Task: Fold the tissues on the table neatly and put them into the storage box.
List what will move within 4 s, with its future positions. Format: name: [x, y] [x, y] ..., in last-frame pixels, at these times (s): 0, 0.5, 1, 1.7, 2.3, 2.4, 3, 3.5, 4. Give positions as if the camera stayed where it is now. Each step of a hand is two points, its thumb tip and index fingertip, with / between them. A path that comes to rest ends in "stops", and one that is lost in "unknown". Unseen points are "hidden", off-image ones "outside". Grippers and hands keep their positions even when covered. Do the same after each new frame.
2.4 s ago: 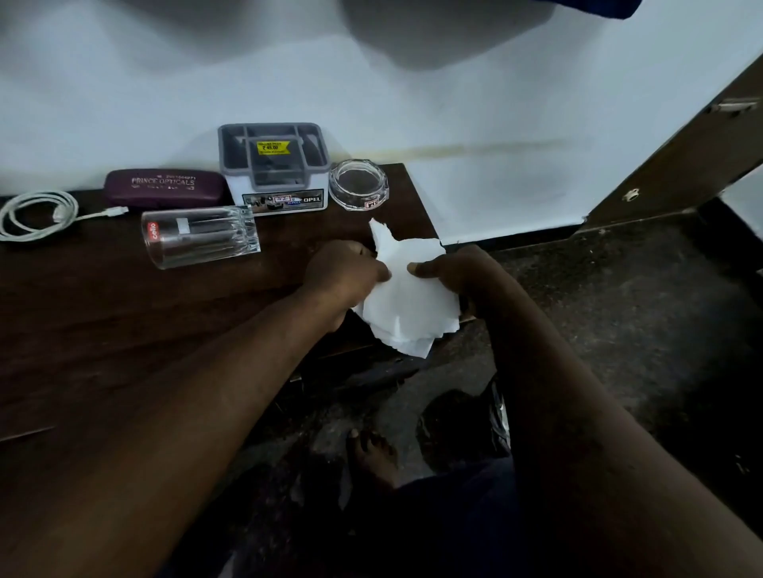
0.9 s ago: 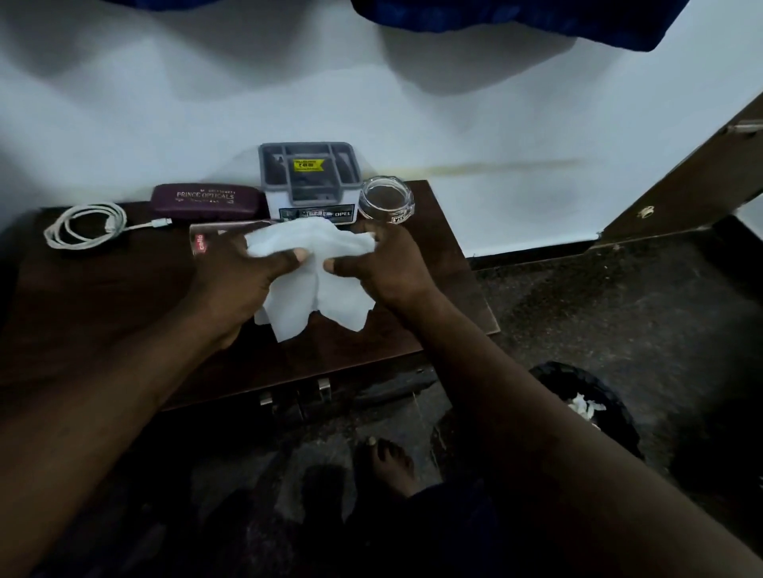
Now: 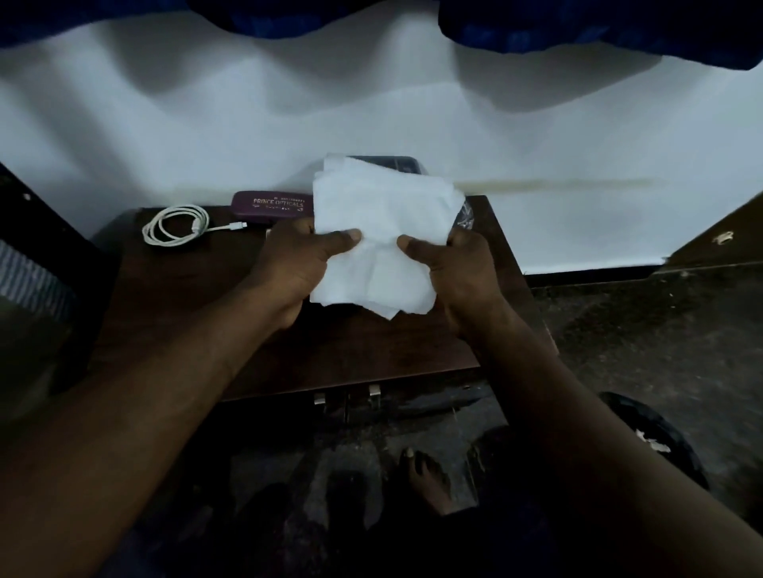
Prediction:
stack of white tissues: [381, 236] [351, 255] [341, 241] [344, 272] [355, 243] [360, 244] [328, 270] [330, 288] [329, 278]
left hand: [360, 235]/[354, 222] [337, 244]/[332, 229] [326, 227]/[315, 215] [332, 277]/[319, 260] [242, 190]/[310, 213] [275, 209]/[326, 217] [301, 238]/[311, 236] [314, 290]/[312, 275] [313, 258]/[301, 266]
right hand: [401, 241]/[408, 228] [362, 252]/[374, 237] [354, 245]/[366, 231] [343, 279]/[352, 263] [362, 257]/[369, 245] [362, 260]/[368, 247] [366, 249]/[351, 242] [347, 285]/[346, 272] [337, 278]/[345, 260]

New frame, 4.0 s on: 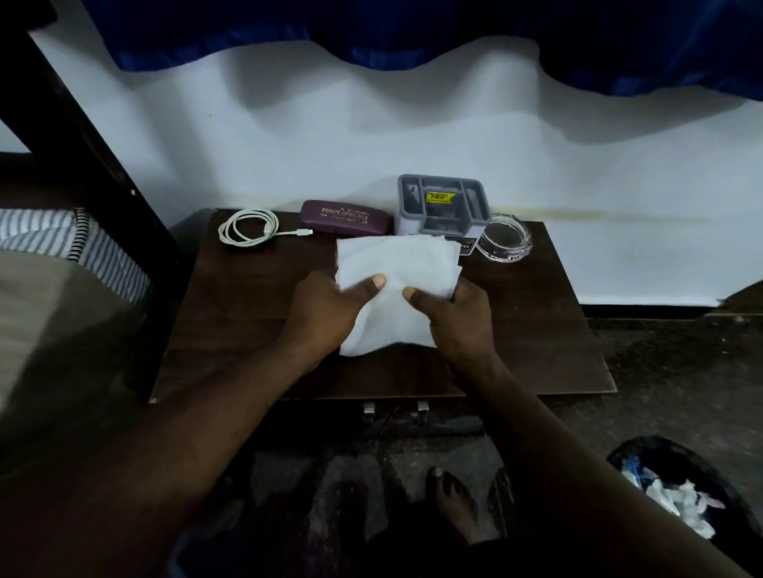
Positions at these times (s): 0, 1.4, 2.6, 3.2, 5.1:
stack of white tissues: [396, 292] [414, 282] [400, 265] [396, 263] [401, 221]
left hand: [386, 272]/[369, 277] [398, 245]/[413, 265] [369, 228]/[381, 241] [377, 249]/[379, 244] [306, 180]/[379, 215]
right hand: [404, 293]/[412, 276] [428, 266]/[427, 258] [428, 241]/[427, 236] [410, 258]/[413, 245] [440, 254]/[435, 231]

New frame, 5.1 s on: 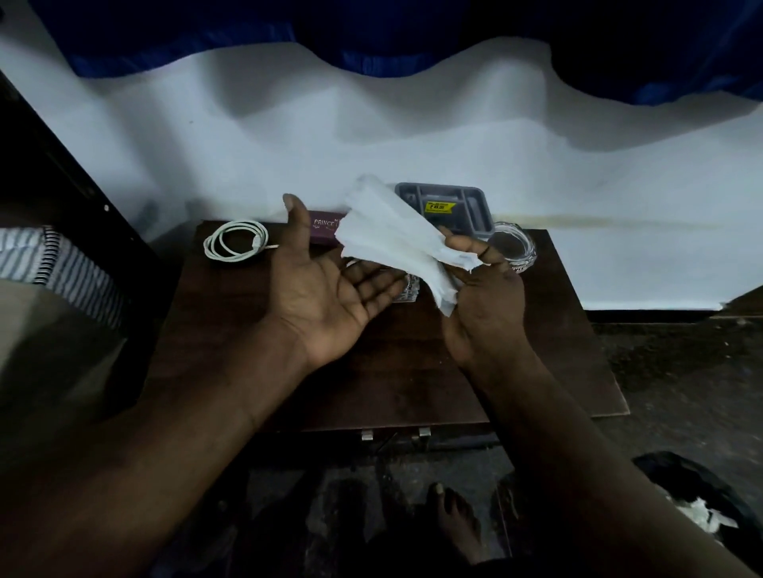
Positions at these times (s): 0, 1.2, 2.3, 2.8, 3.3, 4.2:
stack of white tissues: [399, 238] [396, 276] [449, 241] [409, 236] [434, 256] [453, 206]
left hand: [294, 197]/[375, 231] [409, 259]/[414, 244] [386, 230]/[378, 234] [418, 229]/[429, 233] [441, 233]/[451, 234] [438, 197]/[440, 190]
right hand: [442, 273]/[437, 250] [394, 268]/[395, 248] [438, 246]/[457, 231] [406, 281]/[417, 257] [459, 239]/[454, 243] [459, 228]/[460, 215]

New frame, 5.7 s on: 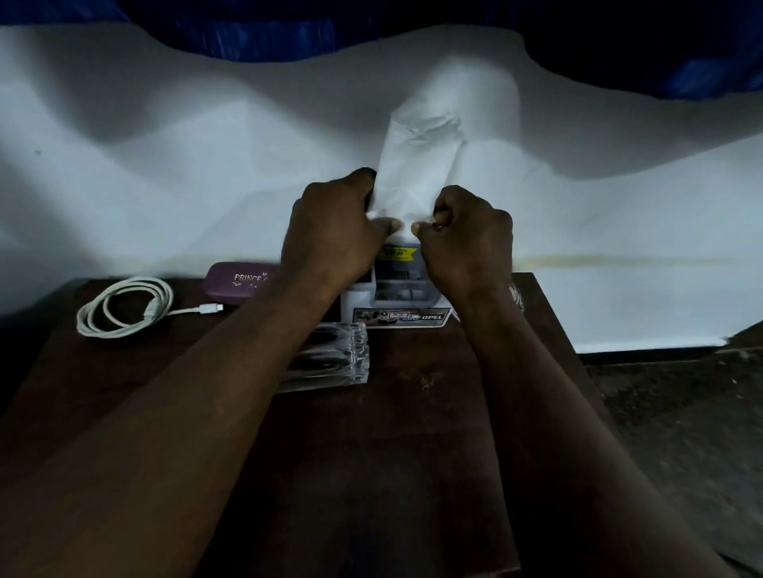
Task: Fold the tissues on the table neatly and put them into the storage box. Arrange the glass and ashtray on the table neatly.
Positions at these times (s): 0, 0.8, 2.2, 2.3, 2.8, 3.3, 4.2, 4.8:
stack of white tissues: [412, 169] [407, 175] [405, 195] [407, 196] [406, 198] stops
left hand: [399, 217]/[378, 190] [379, 211]/[363, 206] [386, 202]/[361, 217] [390, 206]/[361, 223] [386, 210]/[363, 210] [391, 230]/[366, 218] [361, 457]/[370, 374] [446, 391]/[462, 341]
right hand: [420, 223]/[440, 229] [407, 219]/[429, 214] [416, 220]/[433, 206] [414, 214]/[435, 203] [416, 216]/[437, 208] [416, 214]/[439, 199] [404, 438]/[432, 397] [469, 342]/[521, 325]

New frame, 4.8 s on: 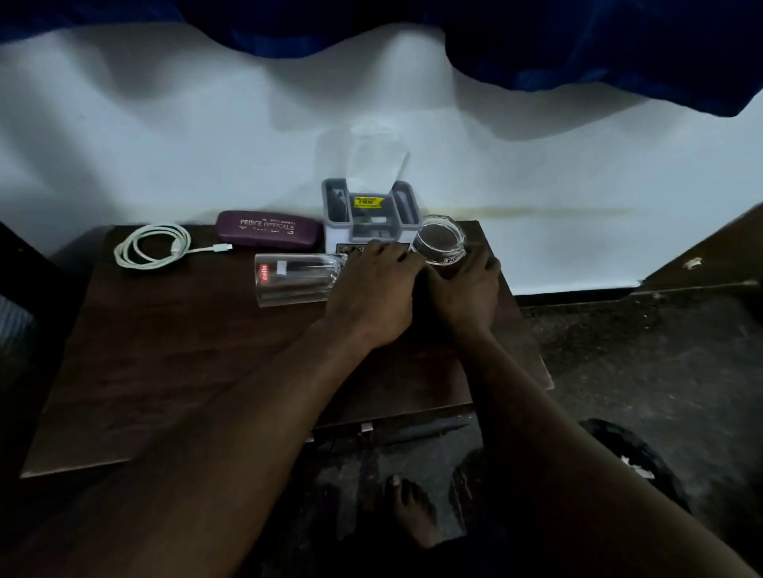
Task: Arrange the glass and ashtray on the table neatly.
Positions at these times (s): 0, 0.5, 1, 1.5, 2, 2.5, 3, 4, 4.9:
clear drinking glass: [300, 279] [300, 279] [300, 279] [300, 279] [314, 279] [320, 289] [420, 266] [460, 215] [452, 210]
round glass ashtray: [438, 241] [440, 235] [457, 243] [438, 238] [442, 240] [442, 240] [442, 240] [435, 244] [434, 241]
left hand: [406, 294]/[417, 262] [406, 294]/[417, 256] [425, 294]/[428, 249] [388, 269]/[388, 248] [301, 299]/[302, 254] [325, 311]/[297, 291] [402, 303]/[399, 280] [452, 295]/[433, 248] [457, 295]/[443, 255]
right hand: [424, 267]/[463, 256] [414, 242]/[451, 221] [483, 221]/[440, 242] [451, 239]/[435, 249] [395, 269]/[413, 274] [351, 280]/[370, 306] [392, 272]/[394, 286] [439, 227]/[474, 207] [433, 229]/[473, 202]

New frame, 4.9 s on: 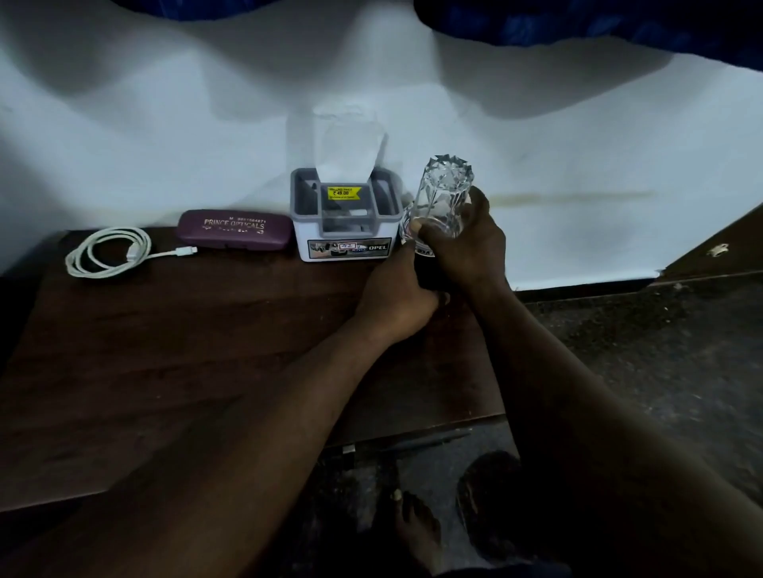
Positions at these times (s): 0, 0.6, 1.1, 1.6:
left hand: [447, 296]/[431, 252] [293, 247]/[278, 251] [242, 239]/[248, 214] [249, 274]/[235, 210]
right hand: [418, 222]/[464, 190] [346, 264]/[361, 268] [316, 290]/[334, 295] [317, 310]/[332, 292]

